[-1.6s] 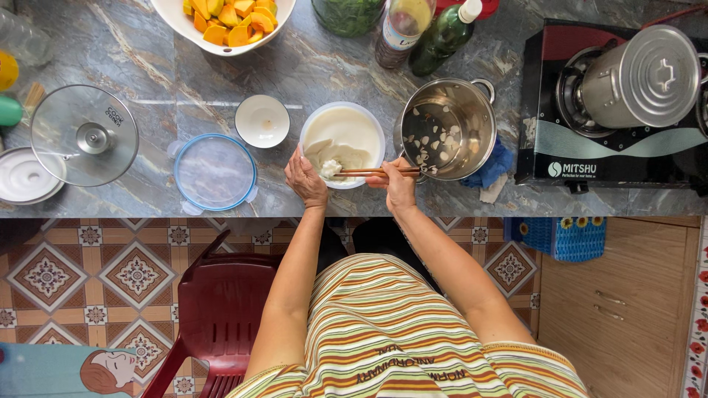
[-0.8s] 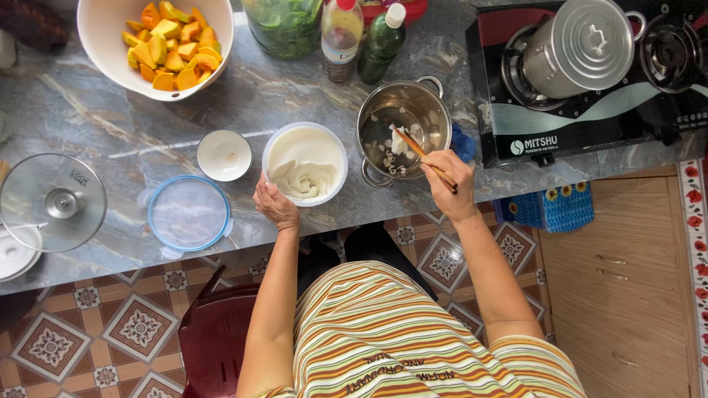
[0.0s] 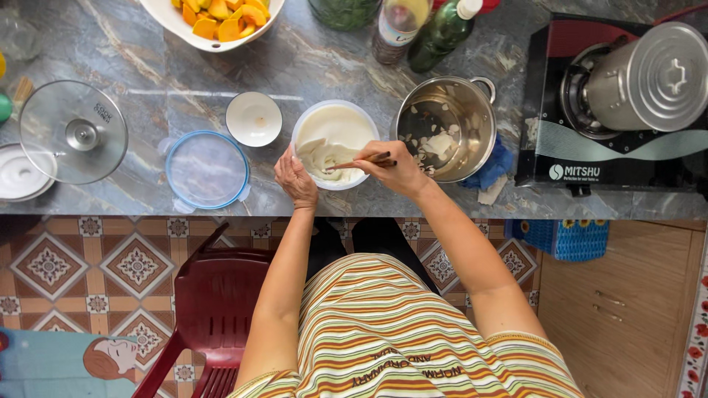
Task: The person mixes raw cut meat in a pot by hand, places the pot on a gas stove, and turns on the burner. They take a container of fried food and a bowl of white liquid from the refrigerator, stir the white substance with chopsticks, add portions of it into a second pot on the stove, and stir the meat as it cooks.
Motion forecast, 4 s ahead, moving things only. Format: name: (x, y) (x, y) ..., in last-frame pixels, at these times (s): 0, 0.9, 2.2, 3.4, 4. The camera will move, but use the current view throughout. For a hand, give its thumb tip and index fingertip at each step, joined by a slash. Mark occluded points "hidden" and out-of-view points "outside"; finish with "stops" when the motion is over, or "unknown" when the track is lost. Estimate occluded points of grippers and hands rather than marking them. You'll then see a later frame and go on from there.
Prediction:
wooden chopsticks: (362, 163) (366, 153) (349, 158) (382, 162) (375, 168)
right hand: (355, 165)/(355, 162) (357, 153)/(360, 153) (342, 150)/(346, 157) (382, 149)/(384, 154) (383, 156)/(382, 161)

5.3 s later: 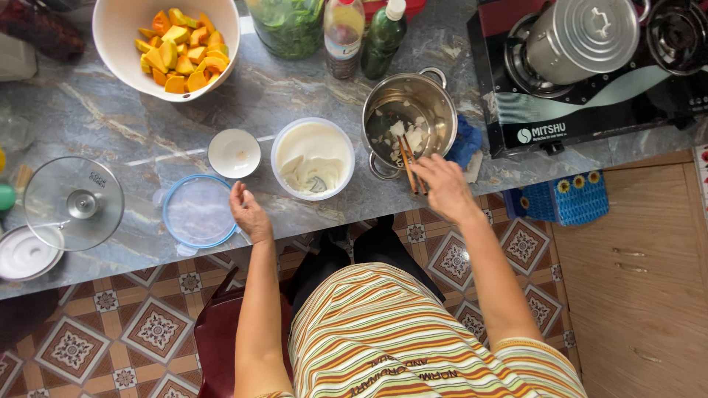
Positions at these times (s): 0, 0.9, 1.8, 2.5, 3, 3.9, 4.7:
round plastic container of white fat: (313, 159) (313, 159) (313, 159) (313, 160) (315, 159) (315, 160) (367, 257)
blue-rimmed plastic lid: (201, 211) (204, 208) (314, 155) (314, 155) (317, 156) (318, 155) (340, 232)
left hand: (246, 190)/(237, 181) (202, 229)/(182, 218) (285, 168)/(274, 158) (281, 169)/(266, 153) (287, 127)/(284, 115) (271, 158)/(281, 151) (298, 232)/(307, 217)
right hand: (434, 186)/(415, 165) (260, 191)/(253, 184) (346, 174)/(360, 149) (343, 178)/(364, 154) (343, 180)/(357, 161) (314, 125)/(327, 106) (356, 215)/(365, 183)

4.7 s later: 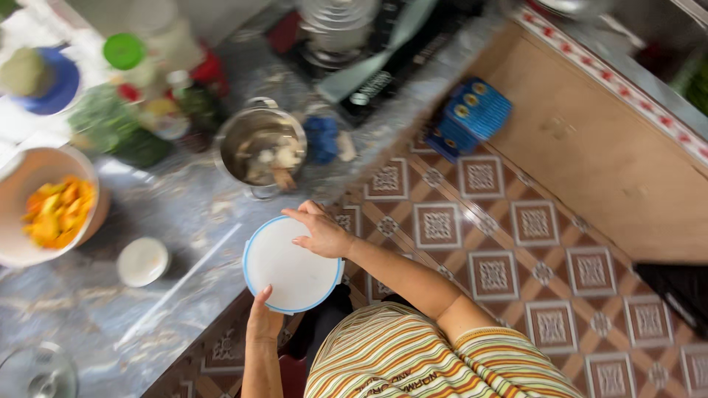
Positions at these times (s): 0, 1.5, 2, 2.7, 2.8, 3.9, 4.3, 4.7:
round plastic container of white fat: (293, 264) outside outside outside outside outside outside outside
blue-rimmed plastic lid: (293, 263) (657, 271) (654, 243) (669, 301) (674, 302) outside (707, 262) outside
left hand: (268, 289)/(275, 272) (649, 254)/(633, 255) (652, 229)/(636, 227) (665, 284)/(652, 288) (670, 286)/(656, 291) (704, 272)/(698, 276) outside/(678, 235) outside/(691, 242)
right hand: (296, 242)/(285, 211) outside outside outside outside outside outside outside

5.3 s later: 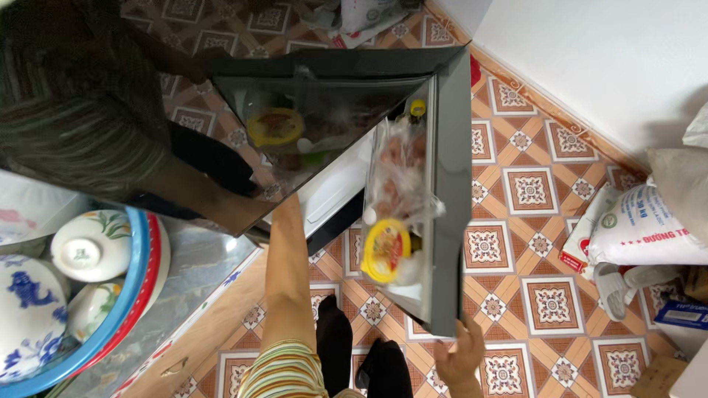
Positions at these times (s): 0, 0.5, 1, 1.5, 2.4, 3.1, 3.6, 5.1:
wooden chopsticks: (82, 18) (82, 18) (82, 18) (82, 18) (82, 18) outside outside outside
dark refrigerator door: (437, 193) (383, 169) (371, 175) hidden hidden hidden hidden hidden
left hand: (273, 133)/(273, 131) (304, 267)/(306, 259) (263, 308)/(262, 297) outside outside outside outside outside
right hand: (438, 337)/(453, 316) (352, 277)/(353, 248) (303, 190)/(312, 152) outside outside outside outside outside

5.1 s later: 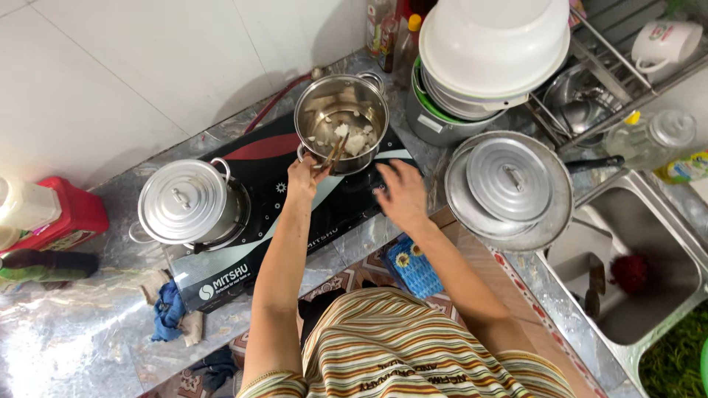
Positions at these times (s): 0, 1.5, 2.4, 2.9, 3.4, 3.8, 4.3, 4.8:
wooden chopsticks: (333, 155) (350, 135) (350, 128) (371, 131) (377, 134) (304, 178) (295, 176) (220, 200)
aluminium pot lid: (181, 200) (181, 200) (181, 200) (181, 200) (181, 200) (197, 191) (171, 179) (141, 292)
left hand: (313, 154)/(319, 147) (323, 142)/(326, 136) (323, 136)/(327, 128) (316, 153)/(287, 139) (323, 159)/(303, 143) (211, 181)/(197, 183) (183, 171)/(182, 169) (144, 269)/(153, 255)
right hand: (377, 192)/(380, 165) (380, 124)/(383, 133) (378, 120)/(380, 118) (379, 136)/(377, 129) (406, 134)/(400, 130) (355, 164)/(346, 168) (341, 169)/(333, 170) (245, 185)/(246, 186)

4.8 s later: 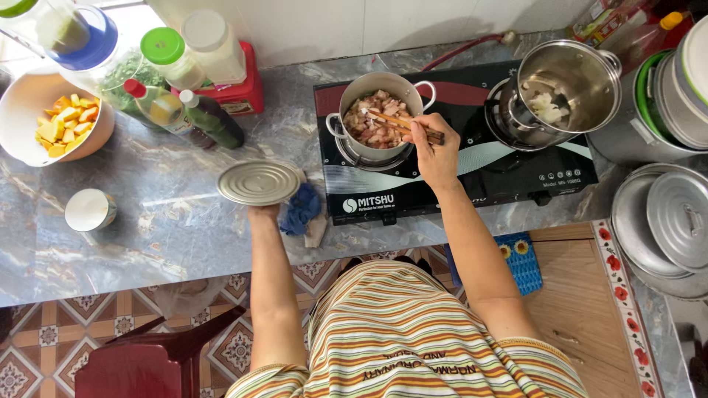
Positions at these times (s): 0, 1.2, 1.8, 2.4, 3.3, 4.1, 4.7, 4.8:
wooden chopsticks: (405, 126) (408, 121) (391, 125) hidden hidden (397, 102) (385, 140) (388, 138)
aluminium pot lid: (259, 184) (277, 178) stops
blue cloth: (300, 209) (287, 218) (286, 221) (286, 221) (286, 221) (288, 216) (292, 211) (286, 200)
left hand: (252, 164)/(262, 155) (311, 212)/(306, 199) (367, 113)/(367, 118) (333, 84)/(339, 112) (330, 100)/(344, 124) (300, 228)/(280, 226) (283, 223)/(271, 220) (275, 213)/(267, 208)
right hand: (416, 122)/(412, 124) (404, 119)/(404, 118) (386, 134)/(386, 124) (406, 105)/(413, 117) (412, 107)/(416, 124) (386, 94)/(386, 96) (379, 145)/(378, 142) (385, 140)/(383, 138)

